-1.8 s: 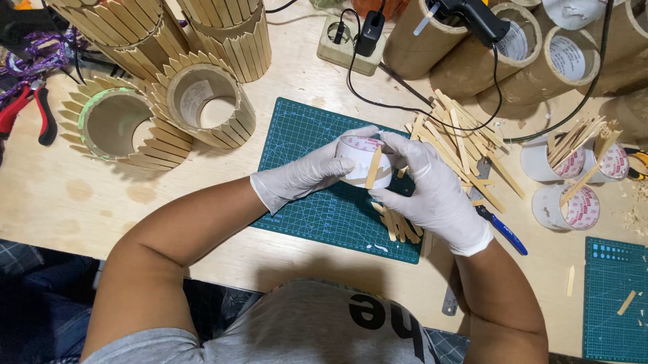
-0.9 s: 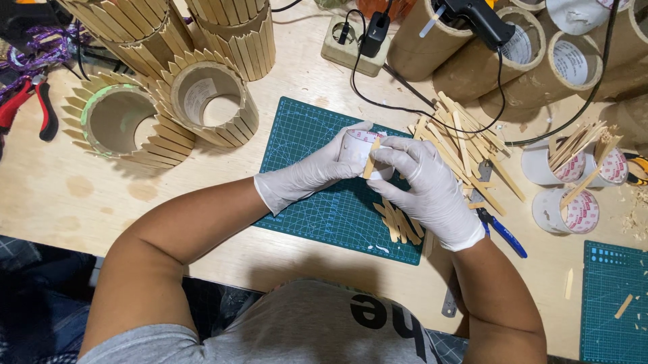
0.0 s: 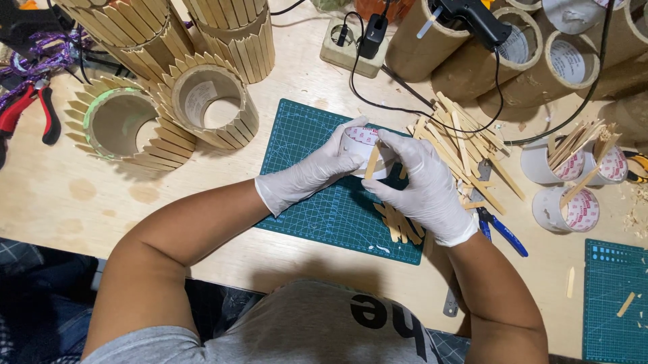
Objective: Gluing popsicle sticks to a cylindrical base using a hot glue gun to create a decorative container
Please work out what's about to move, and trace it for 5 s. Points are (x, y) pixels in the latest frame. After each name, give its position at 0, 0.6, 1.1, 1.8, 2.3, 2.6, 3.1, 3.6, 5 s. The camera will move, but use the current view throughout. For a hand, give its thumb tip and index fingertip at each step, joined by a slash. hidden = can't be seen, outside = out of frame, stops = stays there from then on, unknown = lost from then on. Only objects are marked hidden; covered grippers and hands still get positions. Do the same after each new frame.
black hot glue gun: (471, 16) (471, 16) (471, 16) (471, 16) (471, 16) (471, 16) (464, 11) (524, 11) (421, 194)
right hand: (362, 183)/(379, 132) (363, 181)/(378, 134) (369, 188)/(387, 131) (366, 181)/(380, 131) (366, 183)/(379, 134) (367, 181)/(381, 134) (480, 46)/(492, 4) (497, 61)/(503, 44) (387, 204)/(398, 189)

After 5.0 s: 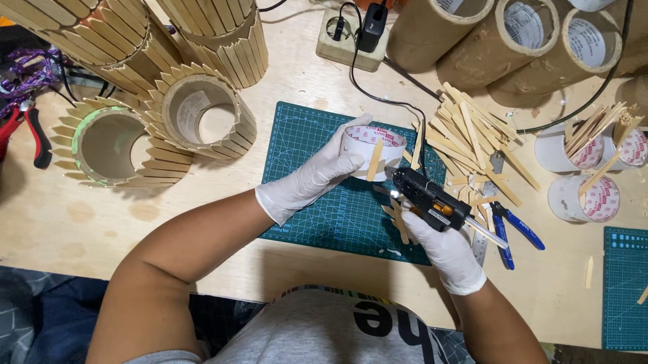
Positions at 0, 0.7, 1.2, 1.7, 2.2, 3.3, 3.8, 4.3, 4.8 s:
black hot glue gun: (430, 199) (429, 199) (430, 198) (429, 197) (430, 197) (426, 197) (426, 201) outside outside
right hand: (395, 210)/(405, 193) (398, 205)/(407, 193) (393, 206)/(404, 191) (399, 206)/(408, 193) (391, 203)/(402, 190) (396, 205)/(406, 194) (424, 223)/(431, 196) (484, 26)/(528, 4) (508, 33)/(524, 9)

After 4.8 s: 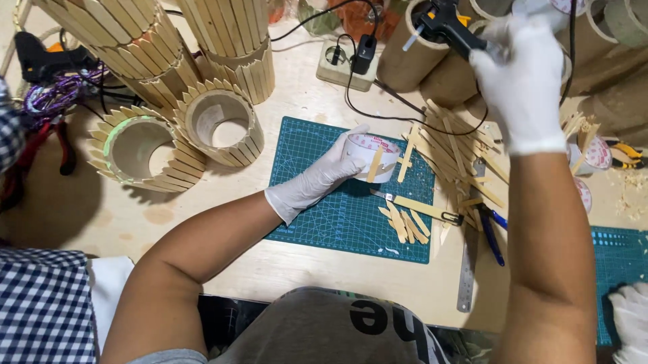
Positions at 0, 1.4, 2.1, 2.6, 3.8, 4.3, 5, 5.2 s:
short pointed popsicle stick: (375, 165) (370, 164) (367, 166) (366, 168) (367, 167) (362, 156) stops
short pointed popsicle stick: hidden (389, 172) (384, 171) (382, 171) (378, 169) (373, 156) stops
right hand: (476, 54)/(487, 36) (394, 160)/(394, 148) (380, 160)/(384, 156) (381, 159)/(384, 155) (378, 155)/(379, 145) (366, 181)/(380, 126) (366, 179)/(376, 130) (365, 178)/(374, 130)

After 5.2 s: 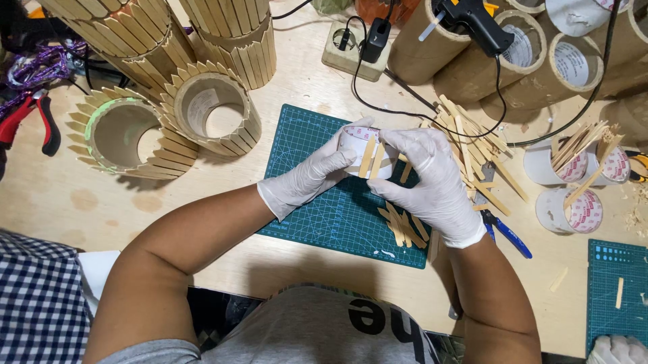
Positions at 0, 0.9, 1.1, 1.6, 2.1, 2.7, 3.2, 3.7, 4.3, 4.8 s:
right hand: (367, 181)/(380, 131) (365, 180)/(382, 132) (366, 180)/(382, 132) (366, 180)/(382, 132) (367, 183)/(383, 127) (365, 180)/(382, 131) (365, 181)/(382, 130) (367, 181)/(383, 131) (367, 180)/(381, 133) (382, 179)/(394, 122)

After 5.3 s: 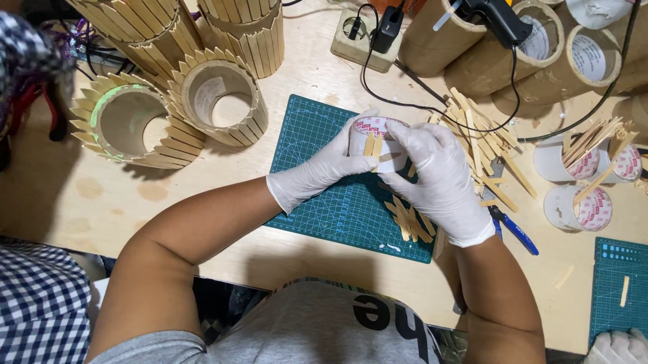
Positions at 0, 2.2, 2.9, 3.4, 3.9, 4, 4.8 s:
black hot glue gun: (493, 14) (526, 141) (429, 202) stops
right hand: (384, 166)/(389, 121) (539, 146)/(521, 128) (412, 214)/(414, 201) (414, 215)/(412, 207) (416, 210)/(418, 197) (416, 210)/(419, 196) (415, 210)/(411, 190)

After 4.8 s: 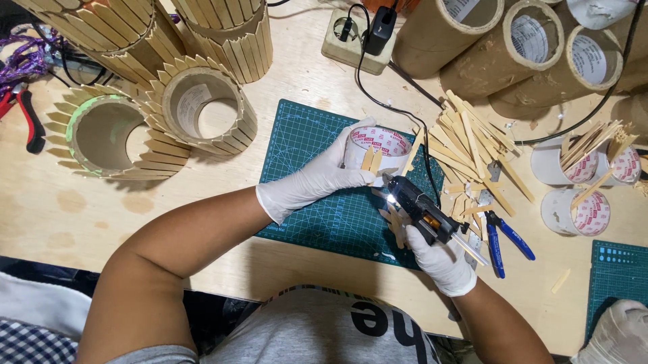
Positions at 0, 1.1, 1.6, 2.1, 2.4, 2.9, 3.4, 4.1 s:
black hot glue gun: (420, 209) (421, 210) (421, 210) (420, 210) (420, 209) (414, 209) (500, 87) (496, 19)
left hand: (375, 182)/(375, 123) (376, 183)/(373, 122) (376, 182)/(373, 122) (376, 181)/(374, 121) (377, 182)/(374, 122) (373, 183)/(363, 116) stops
right hand: (409, 219)/(404, 197) (413, 221)/(406, 208) (412, 219)/(405, 212) (401, 216)/(396, 210) (405, 216)/(403, 205) (410, 227)/(414, 209) (493, 119)/(486, 110) (424, 229)/(411, 199)

